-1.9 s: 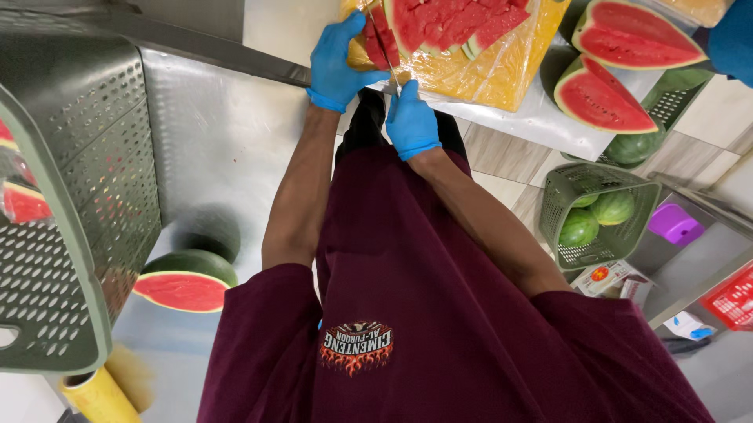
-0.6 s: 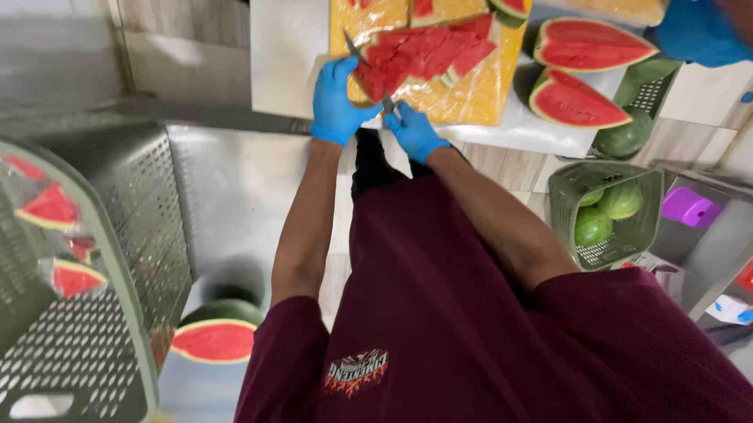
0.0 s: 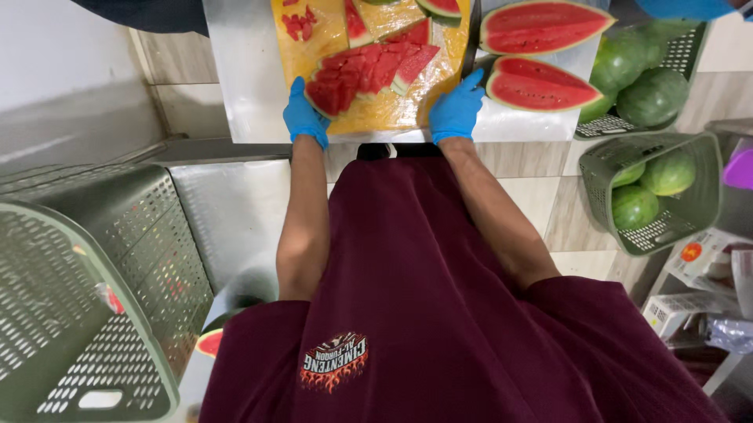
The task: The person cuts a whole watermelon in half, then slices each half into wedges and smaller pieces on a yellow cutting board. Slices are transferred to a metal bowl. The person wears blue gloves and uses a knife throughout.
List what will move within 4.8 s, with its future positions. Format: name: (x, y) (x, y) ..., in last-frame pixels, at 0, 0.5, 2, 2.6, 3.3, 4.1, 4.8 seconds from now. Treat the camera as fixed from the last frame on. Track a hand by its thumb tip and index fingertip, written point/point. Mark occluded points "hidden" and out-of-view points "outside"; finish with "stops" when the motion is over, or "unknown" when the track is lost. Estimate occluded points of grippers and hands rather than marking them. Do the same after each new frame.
bunch of thin watermelon slices: (356, 73) (347, 81) (319, 80) (320, 76) outside hidden hidden
triangular watermelon piece: (356, 21) (356, 21) (356, 21) (356, 21) (356, 21) (356, 21) (342, 4)
left hand: (296, 65)/(313, 67) (281, 66)/(302, 89) (287, 40)/(323, 63) (278, 44)/(319, 54) outside outside (363, 2)/(342, 1)
right hand: (441, 86)/(490, 54) (414, 27)/(414, 44) (381, 68)/(348, 70) (344, 54)/(334, 50) outside unknown

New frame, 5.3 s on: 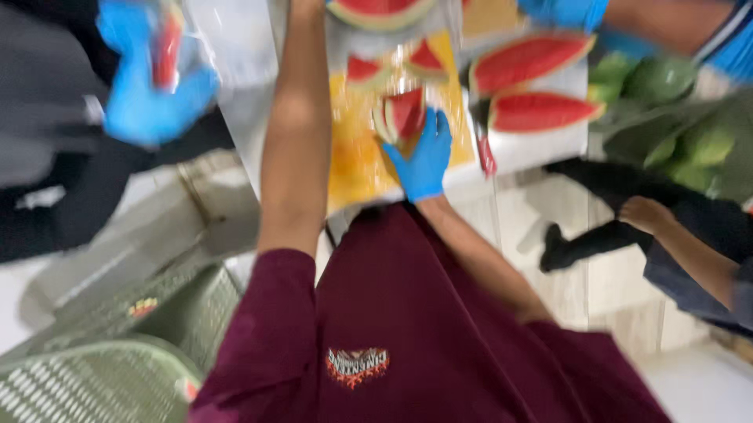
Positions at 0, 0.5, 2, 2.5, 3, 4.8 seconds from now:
triangular watermelon piece: (364, 71) (364, 71) outside hidden hidden hidden
watermelon half: (379, 7) (379, 7) (379, 7) (379, 7) hidden outside
right hand: (383, 140)/(435, 104) (406, 88)/(434, 54) (472, 99)/(468, 97) (434, 151)/(447, 116) (407, 86)/(418, 67) outside

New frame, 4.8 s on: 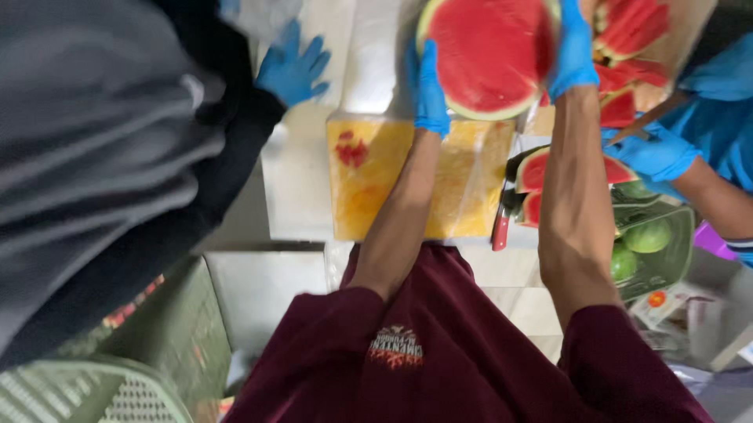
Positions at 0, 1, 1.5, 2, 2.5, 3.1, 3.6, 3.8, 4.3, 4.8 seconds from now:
red-handled knife: (505, 209) (501, 203) (474, 223) (442, 242) (435, 271) (443, 263) (443, 257) (444, 251) (447, 218) (424, 211)
watermelon half: (488, 49) (436, 205) (433, 201) (441, 221) (440, 232) (443, 239) (442, 241) (443, 242) (446, 250) hidden
left hand: (430, 30)/(409, 18) (417, 222)/(419, 203) (427, 222)/(422, 204) (443, 261)/(418, 219) (453, 279)/(425, 233) (455, 286)/(434, 244) (461, 291)/(428, 245) (465, 295)/(427, 247) (469, 301)/(440, 262) (463, 303)/(428, 269)
right hand: outside (497, 219)/(510, 209) (466, 263)/(472, 258) (434, 293)/(444, 284) (432, 318)/(442, 314) (436, 306)/(448, 298) (434, 299)/(448, 296) (432, 297)/(435, 284) (426, 272)/(426, 257) (419, 240)/(423, 226)

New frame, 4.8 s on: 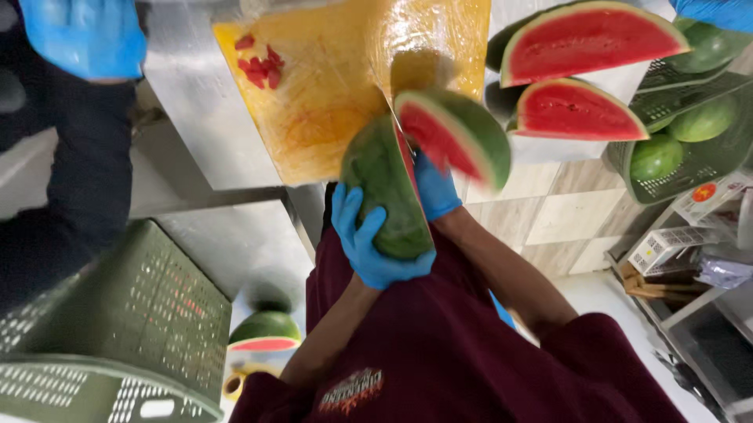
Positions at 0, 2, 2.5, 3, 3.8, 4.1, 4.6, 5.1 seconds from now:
red-handled knife: (398, 127) (424, 125) (419, 162) (407, 177) (401, 146) (396, 132) (394, 128) (376, 110)
watermelon quarter: (384, 186) (365, 127) (395, 142) (375, 138) (383, 128) (390, 150) (381, 140) (369, 106)
left hand: (435, 243)/(379, 211) (358, 148)/(321, 110) (404, 169)/(339, 134) (386, 159)/(308, 134) (392, 157)/(322, 120) (406, 186)/(333, 149) (391, 169)/(310, 141) (322, 95)/(318, 60)
right hand: (393, 165)/(398, 146) (391, 105)/(398, 85) (416, 213)/(429, 204) (415, 223)/(425, 209) (413, 207)/(427, 200) (407, 188)/(424, 175) (390, 167)/(409, 153) (392, 143)/(405, 133)

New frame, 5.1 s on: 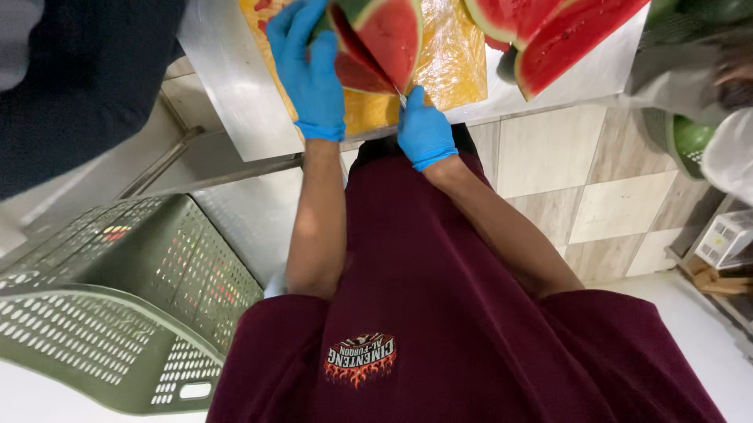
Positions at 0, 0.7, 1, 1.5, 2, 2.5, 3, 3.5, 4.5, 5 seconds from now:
red-handled knife: (386, 76) (393, 89) (398, 80) (400, 58) (464, 68) (419, 58) (392, 75) (392, 80) (390, 83) (390, 70)
long watermelon wedge: hidden hidden hidden (334, 64) (345, 61) (350, 78) (350, 88) stops
left hand: (327, 38)/(320, 1) outside outside (248, 34)/(262, 18) (363, 119)/(299, 56) (346, 122)/(308, 69) (354, 131)/(310, 96) (354, 132)/(308, 100) (357, 132)/(310, 103) (361, 135)/(314, 107)
right hand: (404, 108)/(416, 97) (414, 132)/(428, 129) (420, 126)/(434, 124) (425, 88)/(436, 72) (462, 128)/(468, 118) (432, 114)/(443, 99) (420, 124)/(427, 111) (420, 121)/(428, 109) (418, 126)/(425, 115) (409, 101)/(420, 95)

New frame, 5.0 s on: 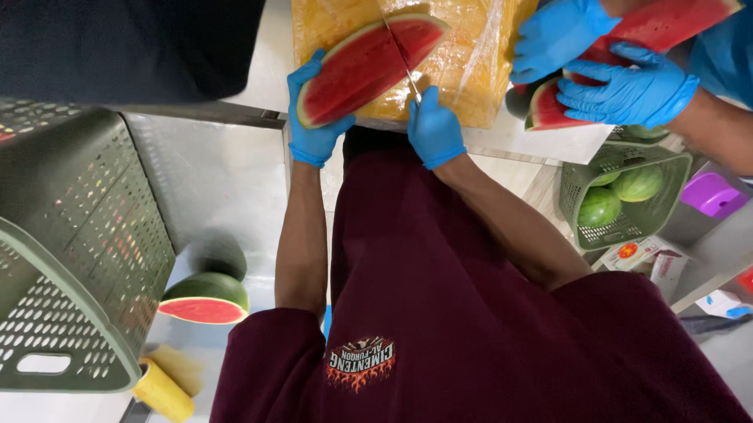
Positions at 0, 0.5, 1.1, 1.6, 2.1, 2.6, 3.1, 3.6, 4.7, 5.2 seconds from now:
red-handled knife: (405, 65) (447, 101) (389, 75) (378, 85) (375, 79) (370, 69) (445, 119) (493, 102) (437, 79) (433, 73)
long watermelon wedge: (367, 69) (331, 29) (334, 23) (348, 58) (345, 62) (329, 62) (329, 80) stops
watermelon end piece: hidden hidden hidden hidden hidden (403, 41) (403, 41) (422, 56) (422, 53) (421, 48)
left hand: (355, 118)/(321, 69) (278, 63)/(240, 11) (324, 67)/outside (334, 98)/(308, 30) (331, 101)/(304, 39) (333, 104)/(298, 36) (395, 106)/(384, 52) (437, 71)/(408, 36) (428, 61)/(396, 43) (428, 72)/(398, 46)
right hand: (412, 103)/(424, 101) (451, 148)/(461, 141) (382, 120)/(396, 117) (380, 144)/(393, 142) (378, 133)/(392, 132) (371, 108)/(385, 99) (455, 165)/(464, 166) (488, 155)/(494, 148) (441, 109)/(450, 103) (434, 99)/(448, 90)

